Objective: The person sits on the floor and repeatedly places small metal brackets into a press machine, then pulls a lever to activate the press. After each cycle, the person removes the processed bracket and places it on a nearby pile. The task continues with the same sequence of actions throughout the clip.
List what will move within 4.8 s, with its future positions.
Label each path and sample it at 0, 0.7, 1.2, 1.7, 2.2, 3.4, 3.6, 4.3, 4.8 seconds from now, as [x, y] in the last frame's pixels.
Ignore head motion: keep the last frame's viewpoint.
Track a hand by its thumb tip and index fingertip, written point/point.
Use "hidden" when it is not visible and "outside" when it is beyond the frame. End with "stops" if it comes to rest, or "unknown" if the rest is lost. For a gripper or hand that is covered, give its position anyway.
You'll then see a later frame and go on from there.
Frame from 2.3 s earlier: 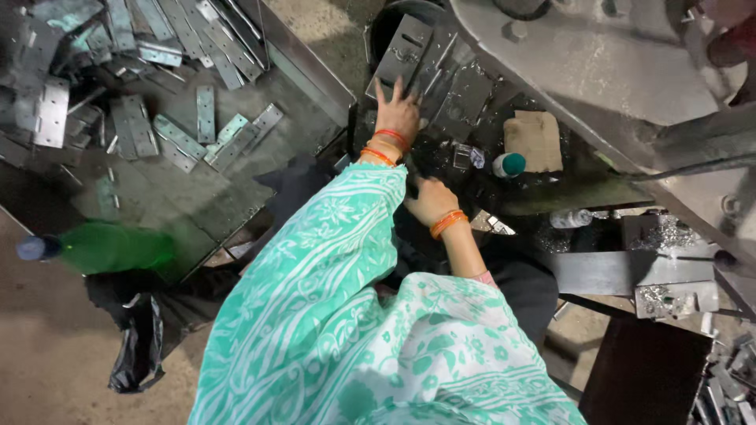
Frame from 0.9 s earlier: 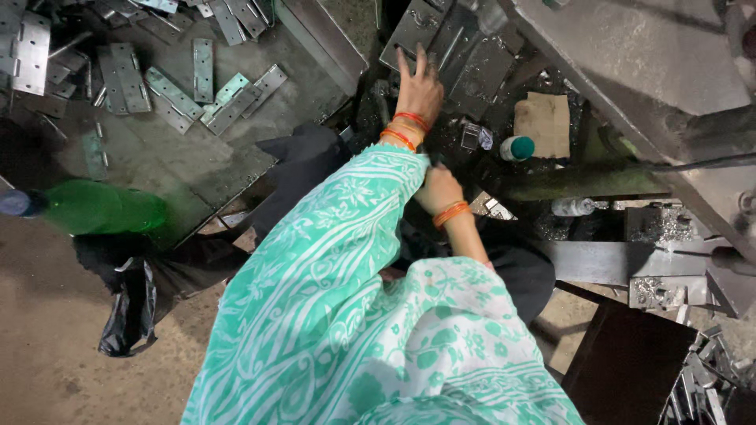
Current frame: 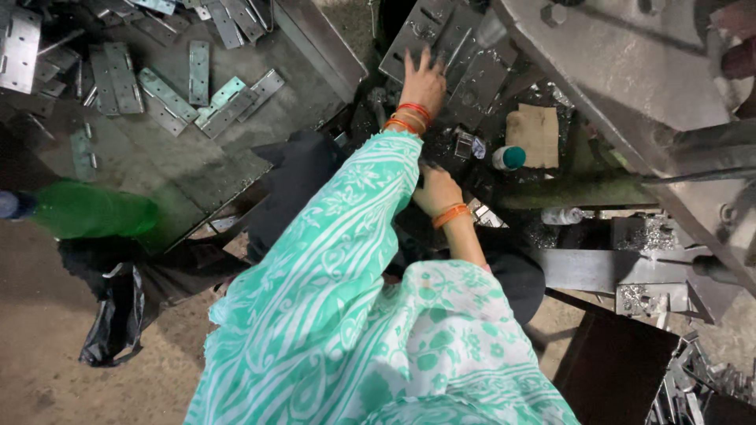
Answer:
metal crank lever with black handle: [422, 171] [414, 185] [409, 201] [416, 187] [408, 196] [422, 185] [422, 185] [410, 187] [403, 187]
steel hinge: [452, 57] [455, 55] [460, 45] [460, 43] [461, 43] [439, 123] [454, 122] [432, 86] [439, 76]
left hand: [444, 77]/[443, 64] [440, 84]/[444, 62] [444, 72]/[445, 52] [442, 71]/[452, 47] [444, 68]/[454, 42] [423, 124]/[424, 112] [429, 112]/[420, 105] [421, 120]/[422, 92] [425, 108]/[421, 90]
right hand: [409, 186]/[417, 167] [398, 202]/[409, 183] [391, 209]/[401, 190] [401, 200]/[412, 181] [394, 208]/[393, 190] [433, 162]/[452, 137] [457, 140]/[466, 128] [418, 144]/[429, 112] [385, 206]/[392, 193]

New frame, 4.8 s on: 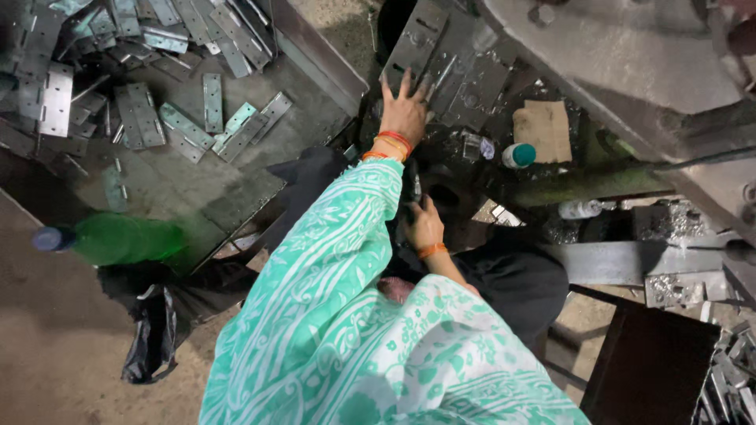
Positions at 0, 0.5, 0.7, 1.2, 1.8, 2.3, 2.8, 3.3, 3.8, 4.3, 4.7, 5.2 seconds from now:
metal crank lever with black handle: [415, 195] [428, 176] [418, 196] [431, 172] [421, 198] [429, 193] [429, 201] [434, 168] [426, 153] [419, 158] [420, 167] [422, 165]
steel hinge: [441, 83] [447, 67] [448, 67] [455, 61] [456, 57] [461, 46] [454, 46] hidden hidden hidden hidden hidden
steel hinge: [239, 131] [239, 131] [239, 131] [239, 131] [239, 131] [239, 131] [239, 131] [232, 125] [255, 133] [316, 92] [443, 88] [437, 86]
left hand: [430, 115]/[425, 98] [437, 94]/[437, 74] [437, 94]/[438, 72] [443, 85]/[445, 66] [447, 87]/[447, 67] [447, 76]/[451, 51] [453, 81]/[452, 50] [259, 129]/[249, 104] [267, 150]/[263, 130] [315, 100]/[296, 65] [432, 100]/[429, 85] [429, 120]/[426, 90]
right hand: [399, 215]/[404, 201] [416, 199]/[425, 174] [402, 213]/[408, 196] [422, 185]/[431, 166] [400, 215]/[410, 193] [413, 209]/[423, 186] [411, 212]/[416, 192] [439, 180]/[441, 168] [428, 187]/[430, 173] [414, 191]/[417, 179] stops

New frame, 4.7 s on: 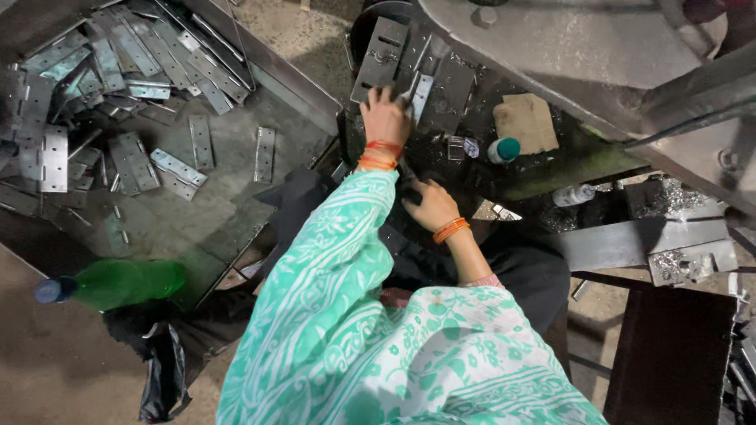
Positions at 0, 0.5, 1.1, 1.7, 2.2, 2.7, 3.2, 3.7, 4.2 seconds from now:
metal crank lever with black handle: [408, 175] [408, 173] [406, 195] [413, 196] [420, 191] [407, 216] [416, 183] [410, 202] [418, 197]
steel hinge: [413, 97] [409, 96] [414, 86] [419, 76] [417, 78] [419, 76] [423, 69] [425, 63] [425, 57]
left hand: [409, 109]/[404, 95] [409, 128]/[402, 100] [416, 118]/[409, 92] [421, 100]/[417, 77] [413, 105]/[412, 84] [416, 109]/[413, 97] [424, 103]/[419, 86] [426, 97]/[423, 77] [424, 76]/[424, 53]
right hand: [403, 202]/[408, 186] [404, 204]/[410, 188] [394, 225]/[398, 211] [405, 214]/[414, 188] [407, 213]/[426, 194] [400, 227]/[403, 220] [413, 197]/[419, 182] [401, 222]/[403, 209] [408, 218]/[416, 197]

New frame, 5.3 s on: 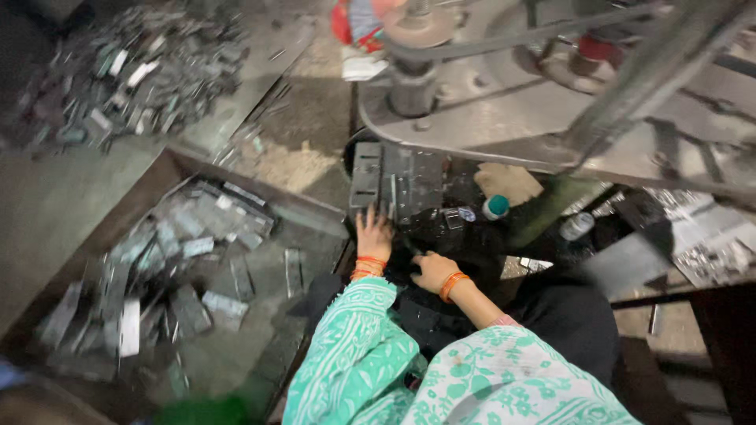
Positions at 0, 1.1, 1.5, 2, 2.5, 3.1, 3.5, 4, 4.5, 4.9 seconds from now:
metal crank lever with black handle: [411, 249] [416, 257] [419, 264] [423, 273] [415, 253] [422, 266] [424, 274] [421, 260] [424, 275] [423, 272]
steel hinge: [393, 198] [411, 205] [392, 200] [401, 192] [401, 184] [404, 183] [404, 174] stops
left hand: [393, 225]/[393, 206] [388, 211]/[375, 193] [406, 234]/[392, 206] [408, 223]/[397, 203] [405, 215]/[398, 190] [405, 210]/[398, 193] [408, 194]/[401, 181] [406, 197]/[400, 185] [411, 185]/[406, 173] [407, 196]/[401, 181]
right hand: [414, 278]/[415, 263] [437, 216]/[435, 203] [410, 236]/[398, 218] [425, 301]/[425, 283] [422, 279]/[424, 259] [425, 296]/[424, 279] [428, 302]/[423, 281] [424, 290]/[424, 272] [424, 310]/[423, 290] [425, 304]/[421, 287]

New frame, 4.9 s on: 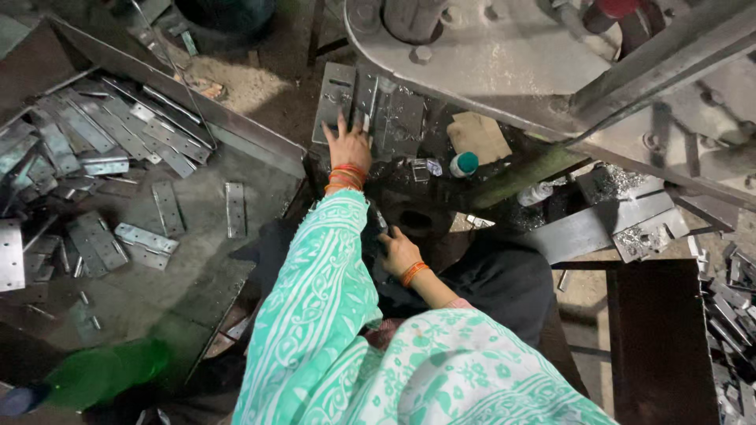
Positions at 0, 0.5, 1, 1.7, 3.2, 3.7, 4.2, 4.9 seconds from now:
metal crank lever with black handle: [380, 221] [383, 212] [381, 214] [381, 226] [371, 194] [371, 196] [373, 198] [376, 204]
steel hinge: [235, 209] [235, 209] [235, 209] [235, 209] [236, 200] [224, 206] [336, 148] [364, 128]
left hand: [373, 135]/[368, 118] [375, 123]/[369, 111] [374, 123]/[367, 113] [374, 123]/[370, 110] [242, 215]/[221, 195] [221, 214]/[189, 204] [329, 154]/[308, 130] [362, 158]/[359, 138]
right hand: [377, 252]/[375, 234] [380, 238]/[386, 217] [379, 247]/[379, 229] [376, 259]/[376, 240] [371, 229]/[374, 216] [371, 231]/[372, 217] [373, 231]/[373, 215] [378, 237]/[380, 219]

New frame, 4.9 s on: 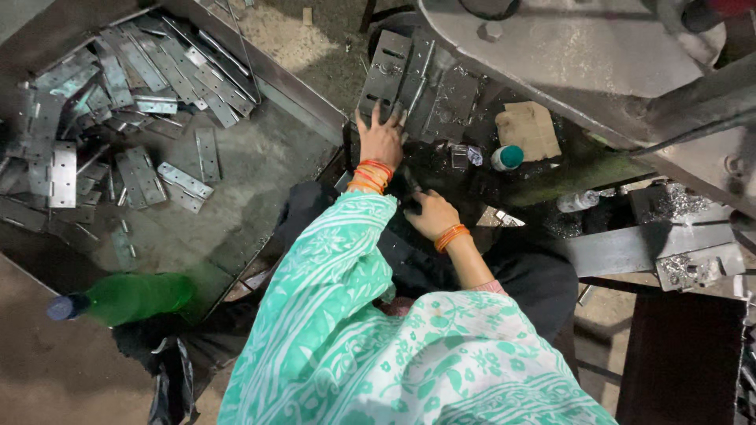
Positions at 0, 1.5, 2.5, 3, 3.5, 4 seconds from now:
metal crank lever with black handle: [410, 184] [416, 188] [421, 188] [413, 203] [413, 212] [416, 203]
steel hinge: [411, 104] [418, 91] [428, 70] [426, 77] [431, 64] [430, 61]
left hand: [403, 134]/[404, 114] [409, 119]/[411, 96] [424, 94]/[424, 73] [418, 108]/[420, 80] [420, 95]/[420, 74] [421, 89]/[424, 64]
right hand: [405, 217]/[411, 200] [411, 209]/[417, 194] [411, 211]/[417, 193] [403, 231]/[405, 213] [401, 232]/[408, 212] [407, 230]/[410, 211]

